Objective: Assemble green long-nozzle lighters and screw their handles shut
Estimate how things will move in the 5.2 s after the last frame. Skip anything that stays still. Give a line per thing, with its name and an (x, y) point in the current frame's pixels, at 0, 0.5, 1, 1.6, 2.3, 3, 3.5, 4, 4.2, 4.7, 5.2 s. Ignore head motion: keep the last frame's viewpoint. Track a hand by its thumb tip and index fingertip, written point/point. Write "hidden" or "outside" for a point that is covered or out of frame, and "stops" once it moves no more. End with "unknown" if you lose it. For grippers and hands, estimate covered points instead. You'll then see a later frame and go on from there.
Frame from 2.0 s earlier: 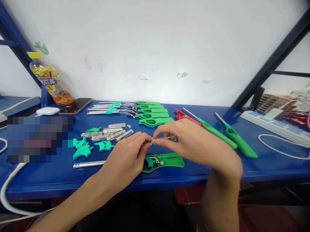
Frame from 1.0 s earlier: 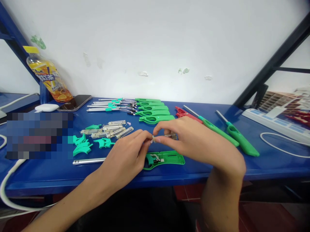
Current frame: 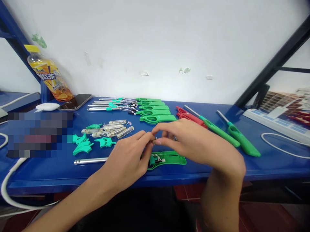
left hand: (151, 142)/(154, 146) (151, 141)/(154, 144) (151, 140)/(154, 142) (151, 140)/(154, 142) (152, 141)/(156, 142) stops
right hand: (157, 140)/(153, 141) (156, 139)/(157, 143) (157, 138)/(157, 141) (158, 139)/(157, 142) (158, 141)/(158, 145) stops

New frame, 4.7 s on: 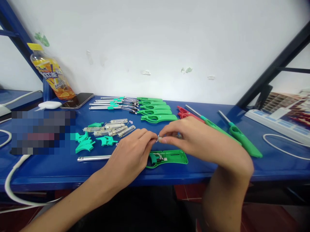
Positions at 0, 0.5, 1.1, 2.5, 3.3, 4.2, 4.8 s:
right hand: (159, 139)/(161, 145) (159, 139)/(160, 145) (159, 139)/(160, 144) (158, 139)/(163, 145) (158, 140)/(167, 146) (159, 140)/(169, 146) (157, 144)/(161, 148)

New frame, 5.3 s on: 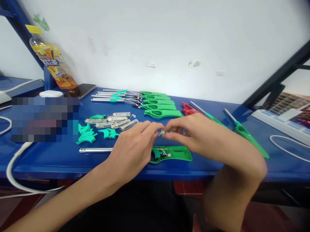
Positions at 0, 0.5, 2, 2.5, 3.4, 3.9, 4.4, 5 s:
clear lighter fuel tank with white valve: (172, 132) (174, 132) (175, 132) (175, 131) (175, 133) (173, 135) (174, 135) (173, 139)
left hand: (156, 133)/(163, 130) (158, 133)/(160, 135) (159, 133)/(161, 135) (157, 133)/(159, 135) (158, 134)/(160, 136) (159, 135)/(159, 138) (159, 136)/(160, 138) (160, 139)/(163, 142)

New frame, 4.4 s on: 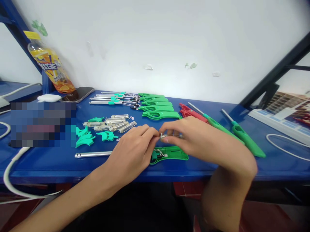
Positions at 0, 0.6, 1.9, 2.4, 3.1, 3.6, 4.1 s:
clear lighter fuel tank with white valve: (171, 136) (171, 140) stops
left hand: (156, 137)/(158, 140) (158, 140)/(161, 144) (134, 157)/(144, 153) unknown

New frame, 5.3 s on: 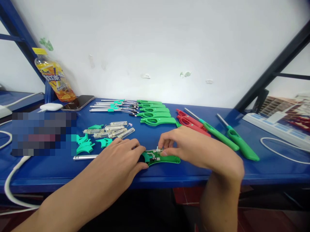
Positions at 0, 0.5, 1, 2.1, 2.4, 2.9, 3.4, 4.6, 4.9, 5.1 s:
left hand: (143, 162)/(146, 157) (143, 162)/(145, 158) (143, 160)/(148, 159) (144, 158)/(151, 157) (146, 157)/(151, 155) (147, 157)/(151, 156) (149, 156)/(153, 154) (149, 157)/(152, 156) (138, 154)/(152, 153) (136, 152)/(153, 150)
right hand: (162, 153)/(161, 154) (163, 156)/(160, 156) (163, 155)/(157, 157) (162, 151)/(159, 156) (162, 150)/(160, 154) (162, 147)/(159, 154) (162, 148)/(160, 152) (161, 149)/(158, 147) stops

